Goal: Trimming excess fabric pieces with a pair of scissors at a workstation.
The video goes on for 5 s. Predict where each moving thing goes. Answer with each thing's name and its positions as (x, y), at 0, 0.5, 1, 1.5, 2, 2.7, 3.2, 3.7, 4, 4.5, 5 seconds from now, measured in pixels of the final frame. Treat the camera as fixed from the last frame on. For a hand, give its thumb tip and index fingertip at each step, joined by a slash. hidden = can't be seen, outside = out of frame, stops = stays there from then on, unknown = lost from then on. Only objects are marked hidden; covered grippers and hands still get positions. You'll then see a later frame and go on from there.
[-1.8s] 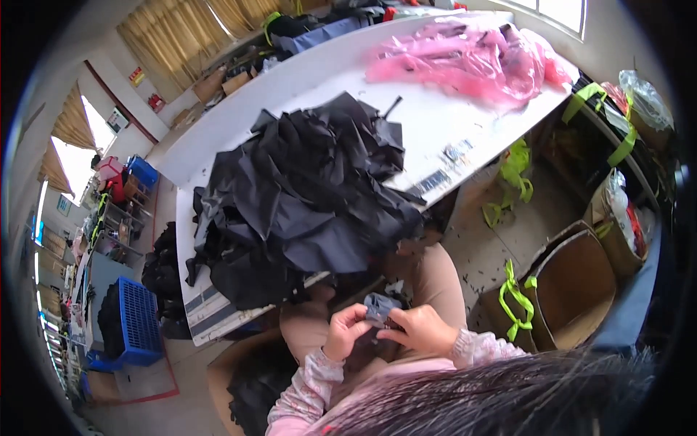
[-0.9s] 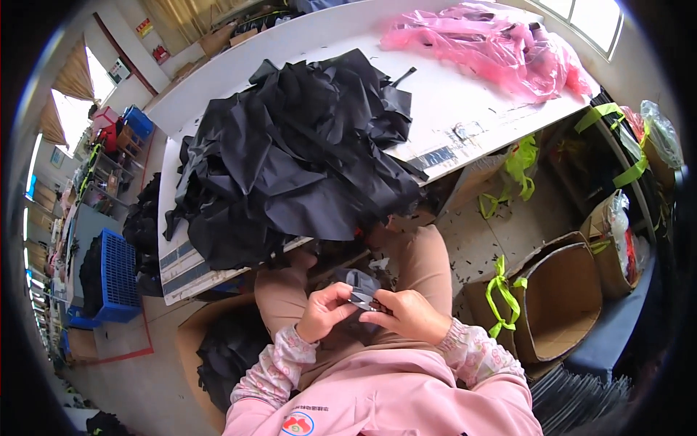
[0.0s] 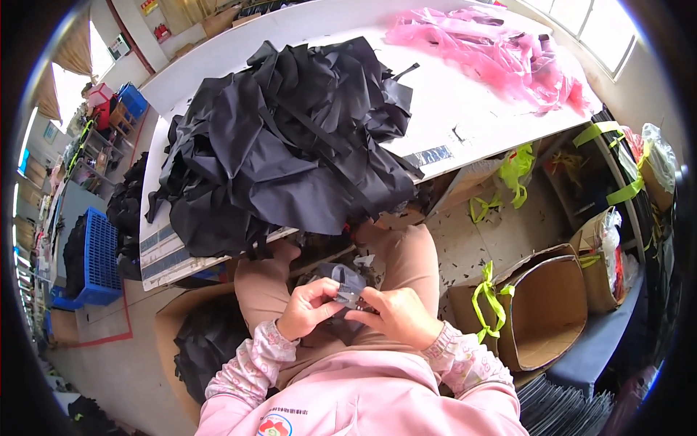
small metal thread snips: (358, 303) (359, 301) (376, 276) (363, 277) (366, 295) (357, 272) (374, 281) (386, 270) (392, 272) (377, 285) (403, 266)
black fabric piece: (346, 289) (345, 294) (291, 311) (213, 345) hidden hidden hidden hidden hidden hidden hidden
black fabric piece: (305, 196) (305, 196) (305, 196) (305, 196) (284, 190) (329, 304) (326, 279) (336, 255) (316, 233) (348, 254) (342, 251)
left hand: (340, 307)/(345, 298) (340, 306)/(344, 298) (255, 304)/(259, 294) (206, 347)/(199, 340) (240, 180)/(234, 164) (299, 305)/(304, 293) (304, 272)/(318, 259) (324, 286)/(325, 262) (301, 278)/(302, 254) (330, 281)/(326, 260) (296, 266)/(312, 258)
right hand: (352, 317)/(374, 306) (354, 313)/(376, 306) (372, 290)/(384, 278) (358, 286)/(368, 276) (357, 295)/(354, 292) (338, 286)/(331, 274) (350, 294)/(342, 285) (355, 276)/(358, 269) (362, 275)/(365, 267) (347, 291)/(350, 282) (373, 267)/(373, 259)

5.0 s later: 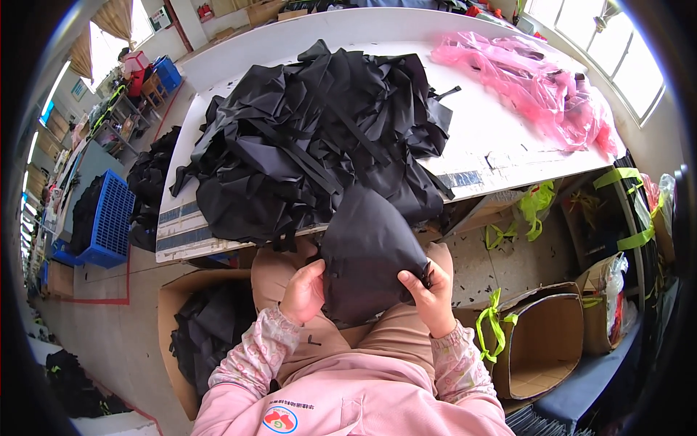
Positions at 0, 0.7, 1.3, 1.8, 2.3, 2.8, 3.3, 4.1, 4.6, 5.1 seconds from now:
small metal thread snips: (427, 278) (404, 300) (386, 294) (389, 292) (390, 284) (384, 279) (362, 292) stops
black fabric piece: (367, 256) (357, 275) (356, 294) (355, 309) (352, 308) (354, 311) (338, 275) stops
left hand: (323, 263)/(340, 257) (342, 282)/(338, 267) (345, 290)/(348, 277) (349, 293)/(350, 286) (352, 307)/(358, 298) (353, 310)/(356, 304) (341, 287)/(341, 279) (344, 291)/(342, 284) (349, 296)/(345, 289) (351, 299)/(348, 292)
right hand: (400, 275)/(400, 268) (386, 283)/(393, 262) (366, 298)/(372, 287) (367, 300)/(371, 296) (366, 293)/(370, 289) (368, 288)/(372, 267) (362, 304)/(357, 307) (348, 307)/(354, 305) (349, 306)/(359, 302) (352, 307)/(360, 303)

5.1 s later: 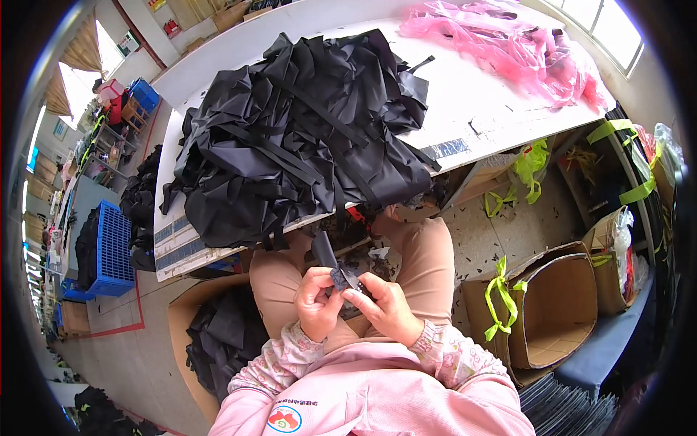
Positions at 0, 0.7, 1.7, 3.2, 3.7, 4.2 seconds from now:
small metal thread snips: (354, 283) (364, 279) (369, 294) (368, 314) (367, 318) (369, 292)
black fabric piece: (334, 268) (341, 272) (354, 300) (348, 334) (345, 336) (352, 283)
left hand: (345, 288)/(341, 282) (344, 293)/(344, 287) (348, 307)/(352, 300) (339, 327)/(344, 325) (342, 335)/(347, 334) (346, 287)/(352, 280)
right hand: (347, 297)/(355, 291) (357, 292)/(367, 294) (365, 309)/(382, 297) (372, 331)/(381, 313) (370, 334)/(378, 317) (364, 308)/(383, 293)

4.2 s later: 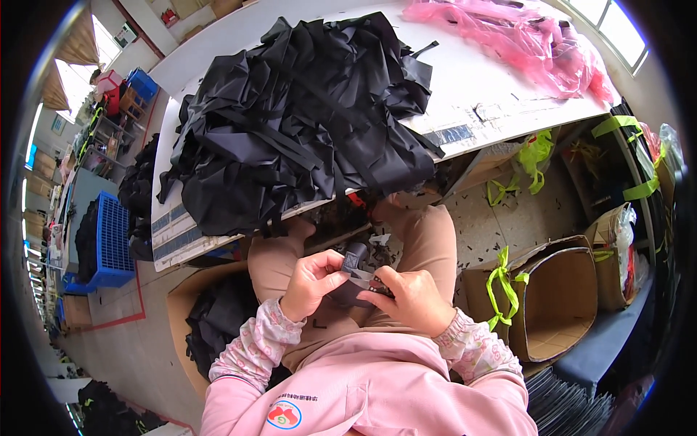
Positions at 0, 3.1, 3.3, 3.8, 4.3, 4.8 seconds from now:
small metal thread snips: (369, 281) (376, 245) (395, 274) (405, 285) (419, 302) (423, 263)
black fabric piece: (242, 147) (295, 210) (320, 233) (284, 277) (345, 357) (359, 302)
left hand: (345, 276)/(352, 269) (368, 284)/(365, 277) (314, 264)/(342, 262) (306, 285)/(301, 266) (349, 320)/(370, 304) (397, 328)/(396, 279)
right hand: (364, 298)/(383, 283) (362, 253)/(361, 243) (376, 277)/(375, 268) (372, 312)/(369, 297) (383, 307)/(381, 289) (403, 264)/(396, 253)

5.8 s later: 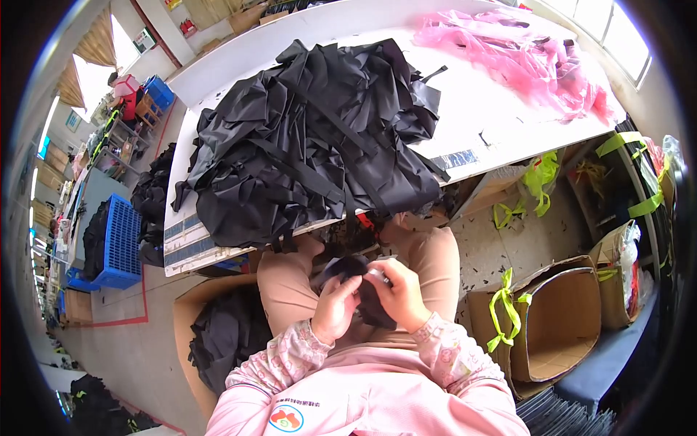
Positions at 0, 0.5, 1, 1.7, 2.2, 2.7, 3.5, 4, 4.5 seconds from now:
small metal thread snips: (382, 278) (392, 262) (415, 250) (434, 245) (422, 263) (391, 265) (386, 276) (386, 280) (392, 266)
black fabric piece: (357, 288) (360, 262) (355, 251) (368, 239) (364, 237) (361, 255) (352, 278) (353, 297) (351, 293)
left hand: (356, 279)/(361, 265) (352, 274)/(354, 269) (329, 268)/(332, 257) (331, 261)/(333, 247) (344, 268)/(327, 234) (349, 281)/(347, 248) (346, 279)/(348, 274) (351, 291)/(354, 280) (354, 303)/(357, 295)
right hand: (374, 278)/(372, 264) (377, 267)/(371, 270) (394, 248)/(392, 245) (412, 240)/(411, 246) (392, 255)/(408, 231) (366, 275)/(371, 263) (367, 285)/(370, 276) (366, 289)/(374, 284) (365, 286)/(368, 278)

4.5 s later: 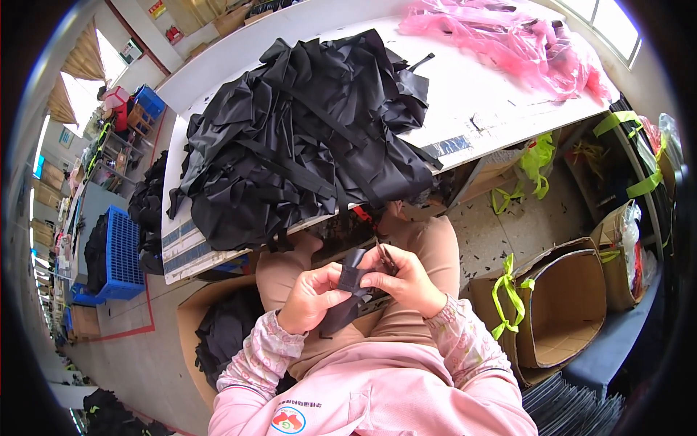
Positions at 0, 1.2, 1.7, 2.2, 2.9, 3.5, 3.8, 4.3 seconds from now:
small metal thread snips: (387, 259) (355, 285) (358, 285) (359, 287) (357, 289) (361, 285) (367, 282) (370, 295)
black fabric piece: (346, 289) (329, 267) (332, 268) (337, 270) (330, 267) (337, 269) (341, 269) (357, 279)
left hand: (350, 299)/(353, 290) (341, 284)/(338, 278) (344, 286)/(339, 280) (349, 291)/(344, 284) (341, 282)/(336, 276) (349, 292)/(348, 285) (347, 295)/(347, 287) (346, 303)/(347, 296)
right hand: (361, 281)/(364, 273) (348, 298)/(360, 300) (350, 299)/(364, 296) (350, 299)/(366, 298) (351, 303)/(361, 303) (352, 299)/(366, 297) (360, 298)/(372, 299) (368, 311)/(390, 300)

